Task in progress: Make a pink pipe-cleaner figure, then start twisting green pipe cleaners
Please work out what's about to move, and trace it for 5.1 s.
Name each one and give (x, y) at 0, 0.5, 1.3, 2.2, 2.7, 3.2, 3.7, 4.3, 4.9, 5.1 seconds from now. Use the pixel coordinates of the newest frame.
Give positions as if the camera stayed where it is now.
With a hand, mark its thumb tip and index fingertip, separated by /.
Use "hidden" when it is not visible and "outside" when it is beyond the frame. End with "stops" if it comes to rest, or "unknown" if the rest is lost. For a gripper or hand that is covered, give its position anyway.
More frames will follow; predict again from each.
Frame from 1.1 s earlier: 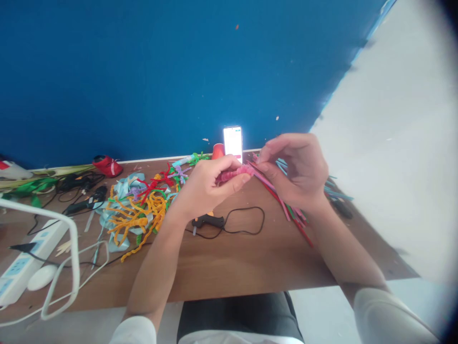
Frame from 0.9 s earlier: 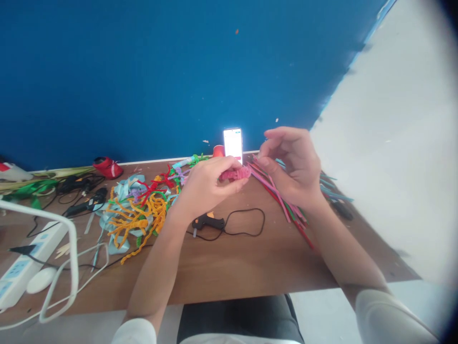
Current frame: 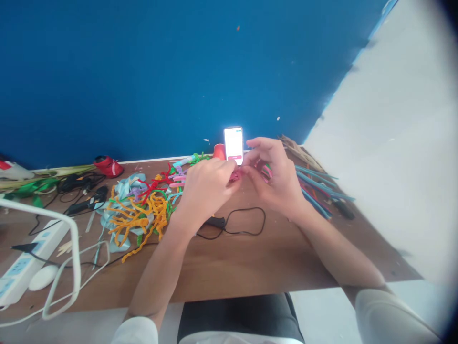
pink pipe-cleaner figure: (235, 175) (228, 170) (241, 183) (238, 184) (237, 182) (222, 167) (227, 164) (220, 158) (211, 156) (212, 156)
left hand: (236, 176)/(231, 177) (230, 171)/(224, 174) (255, 186)/(257, 176) (245, 187)/(245, 189) (245, 186)/(247, 188) (237, 170)/(239, 167) (242, 166)/(243, 164) (236, 157)/(235, 161) (232, 153)/(230, 158) (230, 154)/(228, 162)
right hand: (247, 168)/(246, 147) (272, 143)/(273, 130) (254, 162)/(255, 137) (251, 166)/(239, 143) (253, 164)/(246, 140) (250, 163)/(250, 139) (247, 171)/(241, 145) (245, 177)/(235, 149) (236, 186)/(226, 149) (237, 187)/(225, 150)

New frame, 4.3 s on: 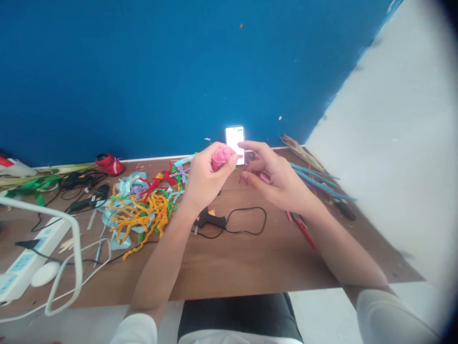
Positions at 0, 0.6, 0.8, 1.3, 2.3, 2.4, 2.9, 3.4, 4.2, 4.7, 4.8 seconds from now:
pink pipe-cleaner figure: (222, 157) (213, 155) (214, 155) (212, 155) (213, 153) (213, 153) (217, 157) (212, 156) (215, 154) (217, 156) (219, 156)
left hand: (238, 156)/(237, 160) (233, 152)/(232, 157) (231, 152)/(230, 161) (229, 154)/(228, 160) (228, 151)/(226, 157) (227, 150)/(227, 157) (229, 153)/(232, 154) (231, 151)/(231, 155) (226, 153)/(224, 160) (232, 153)/(236, 158) (235, 158)/(235, 160)
right hand: (247, 176)/(236, 148) (238, 185)/(228, 147) (238, 186)/(227, 149) (241, 177)/(232, 151) (241, 178)/(232, 147) (241, 178)/(232, 149) (239, 177)/(230, 148) (239, 179)/(230, 149) (236, 183)/(227, 146) (241, 170)/(235, 149) (241, 170)/(235, 150)

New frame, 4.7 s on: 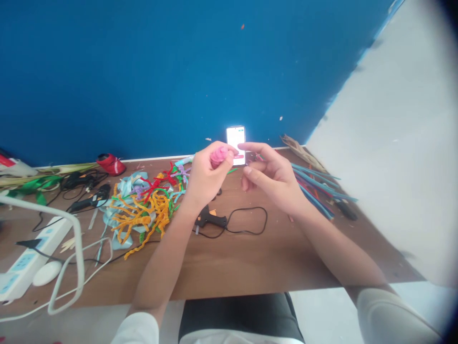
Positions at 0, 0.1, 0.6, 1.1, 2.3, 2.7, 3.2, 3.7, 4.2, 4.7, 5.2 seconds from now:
pink pipe-cleaner figure: (220, 156) (221, 156) (224, 159) (223, 162) (240, 166) (244, 161) (250, 165) (245, 156) (248, 157) (249, 174) (255, 173)
left hand: (234, 153)/(238, 157) (237, 157)/(237, 160) (239, 160)/(242, 160) (240, 158)/(238, 156) (246, 172)/(242, 167) (243, 164)/(240, 172) (252, 171)/(246, 176) (243, 162)/(249, 164) (242, 163)/(246, 167) (252, 160)/(254, 174) (253, 166)/(248, 173)
right hand: (243, 169)/(237, 149) (244, 169)/(238, 149) (246, 165)/(240, 148) (254, 165)/(235, 153) (248, 166)/(239, 162) (256, 162)/(250, 157) (261, 163)/(258, 167) (266, 150)/(263, 154) (251, 167)/(240, 147) (257, 159)/(242, 136) (255, 169)/(247, 147)

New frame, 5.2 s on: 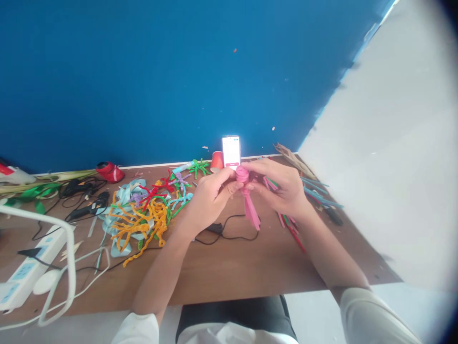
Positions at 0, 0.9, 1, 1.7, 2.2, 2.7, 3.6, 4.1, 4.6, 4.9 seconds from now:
pink pipe-cleaner figure: (245, 189) (244, 206) (245, 205) (245, 194) (240, 189) (245, 195) (238, 205) (247, 200) (227, 186) (221, 179)
left hand: (244, 183)/(240, 188) (239, 189)/(242, 178) (241, 187)/(243, 180) (247, 190)/(242, 165) (235, 175)/(231, 160) (242, 174)/(243, 165) (240, 182)/(250, 178) (244, 182)/(248, 177) (222, 165)/(223, 169) (213, 161)/(214, 159)
right hand: (246, 186)/(238, 169) (243, 191)/(242, 179) (244, 193)/(242, 179) (244, 181)/(238, 173) (240, 181)/(237, 182) (241, 177)/(242, 167) (244, 183)/(247, 179) (243, 179)/(243, 177) (228, 191)/(232, 182) (226, 190)/(231, 183)

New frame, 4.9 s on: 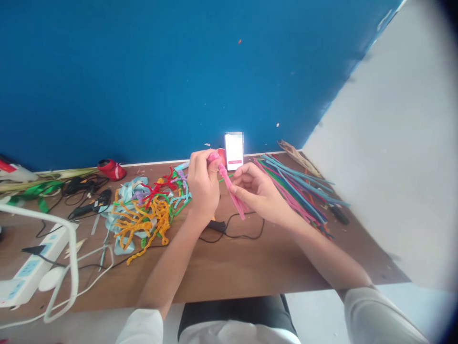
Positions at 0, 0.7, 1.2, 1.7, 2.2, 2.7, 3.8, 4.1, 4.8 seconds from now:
pink pipe-cleaner figure: (225, 178) (228, 166) (227, 166) (227, 163) (225, 170) (225, 170) (223, 171) (226, 170) (232, 167)
left hand: (217, 158)/(218, 156) (235, 169)/(235, 173) (230, 172)/(233, 170) (231, 169)/(235, 166) (237, 177)/(235, 175) (238, 165)/(233, 175) (229, 157)/(235, 167) (236, 162)/(244, 170) (236, 158)/(236, 174)
right hand: (230, 189)/(235, 181) (235, 178)/(235, 173) (238, 178)/(236, 172) (234, 179)/(234, 180) (245, 173)/(246, 177) (246, 182)/(245, 187) (244, 177)/(236, 175) (246, 177)/(239, 179) (252, 177)/(238, 177)

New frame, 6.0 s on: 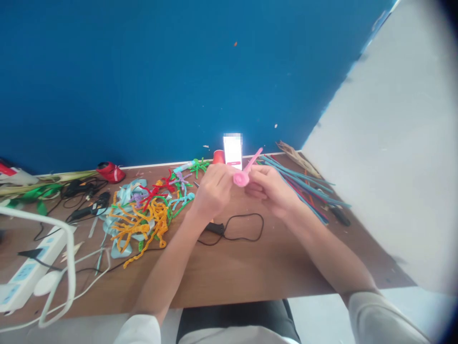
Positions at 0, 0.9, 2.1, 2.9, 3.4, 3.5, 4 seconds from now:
pink pipe-cleaner figure: (243, 178) (225, 180) (235, 179) (232, 182) (229, 174) stops
left hand: (237, 178)/(240, 184) (234, 167)/(230, 174) (241, 177)/(240, 181) (239, 172)/(238, 183) (234, 164)/(231, 174) (234, 163)/(232, 173) (238, 166)/(235, 176)
right hand: (239, 174)/(253, 185) (240, 179)/(231, 176) (243, 182)/(244, 192) (252, 178)/(243, 181) (246, 172)/(245, 177) (243, 176)/(239, 178) (245, 180)/(241, 178)

